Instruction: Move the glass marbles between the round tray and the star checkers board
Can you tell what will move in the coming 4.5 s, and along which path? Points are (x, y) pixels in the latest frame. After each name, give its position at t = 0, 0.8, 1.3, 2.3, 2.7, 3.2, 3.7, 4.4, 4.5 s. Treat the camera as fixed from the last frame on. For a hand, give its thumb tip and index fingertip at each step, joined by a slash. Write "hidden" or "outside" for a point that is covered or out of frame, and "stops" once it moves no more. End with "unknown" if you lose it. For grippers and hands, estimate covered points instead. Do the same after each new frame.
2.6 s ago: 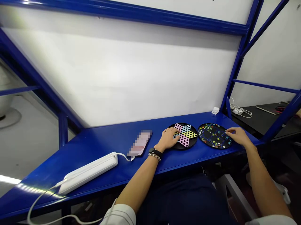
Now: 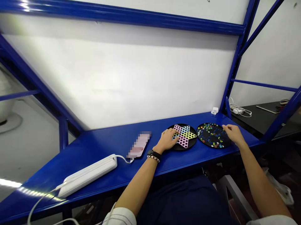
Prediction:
handful of blue glass marbles: (234, 132) (223, 126) (217, 122) hidden hidden hidden hidden (192, 129) (192, 129)
right hand: (221, 124)/(224, 131) (214, 126)/(216, 128) (213, 116)/(214, 120) (207, 124)/(208, 123) (192, 128)/(193, 128) (191, 127)/(191, 125) (186, 130)/(188, 129) (215, 125)/(213, 123) (214, 125)/(211, 122)

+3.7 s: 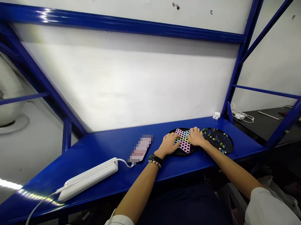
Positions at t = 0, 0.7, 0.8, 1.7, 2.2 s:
right hand: (188, 135)/(190, 133) (217, 130)/(215, 128) (216, 130)/(213, 126) unknown

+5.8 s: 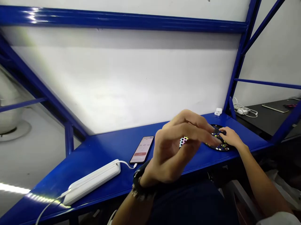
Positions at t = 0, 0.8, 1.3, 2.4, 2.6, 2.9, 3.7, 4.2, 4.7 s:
left hand: (197, 134)/(213, 143) (176, 132)/(179, 133) (178, 133)/(182, 134) (179, 134)/(183, 136) (179, 135)/(183, 136) stops
right hand: (221, 133)/(219, 130) (221, 136)/(217, 134) (217, 134)/(215, 133) (225, 142)/(227, 146) (225, 143)/(227, 146) (221, 142)/(224, 147) (225, 123)/(227, 134) (214, 122)/(217, 122) (213, 123)/(216, 125)

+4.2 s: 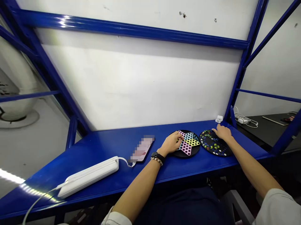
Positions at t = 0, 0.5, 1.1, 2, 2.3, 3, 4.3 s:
right hand: (214, 129)/(218, 129) (214, 130)/(216, 132) (208, 133)/(211, 135) (208, 147)/(208, 147) (209, 146)/(210, 148) (189, 145)/(192, 145) (187, 160)/(184, 148)

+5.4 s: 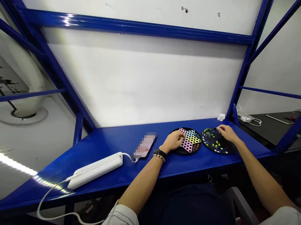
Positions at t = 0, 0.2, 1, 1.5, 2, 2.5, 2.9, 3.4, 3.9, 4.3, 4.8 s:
handful of green glass marbles: hidden hidden hidden hidden (223, 125) (221, 127) (220, 130) (218, 132) (217, 131) (216, 130) (215, 128)
right hand: (216, 128)/(217, 131) (213, 130)/(213, 130) (212, 129)/(211, 128) (209, 129)/(208, 129) (219, 117)/(220, 119) (202, 134)/(211, 137) (205, 138)/(210, 142) (213, 124)/(217, 131) (209, 129)/(213, 137) (208, 144)/(209, 145) (212, 119)/(211, 124)

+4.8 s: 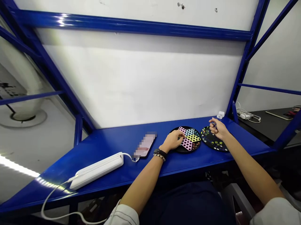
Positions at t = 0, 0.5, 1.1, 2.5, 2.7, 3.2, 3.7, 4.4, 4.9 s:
right hand: (211, 117)/(210, 122) (202, 130)/(204, 130) (200, 124)/(202, 126) (180, 130)/(180, 127) (180, 128)/(181, 123) (210, 126)/(208, 126) (213, 143)/(210, 141) (213, 132)/(213, 131) (217, 132)/(220, 135)

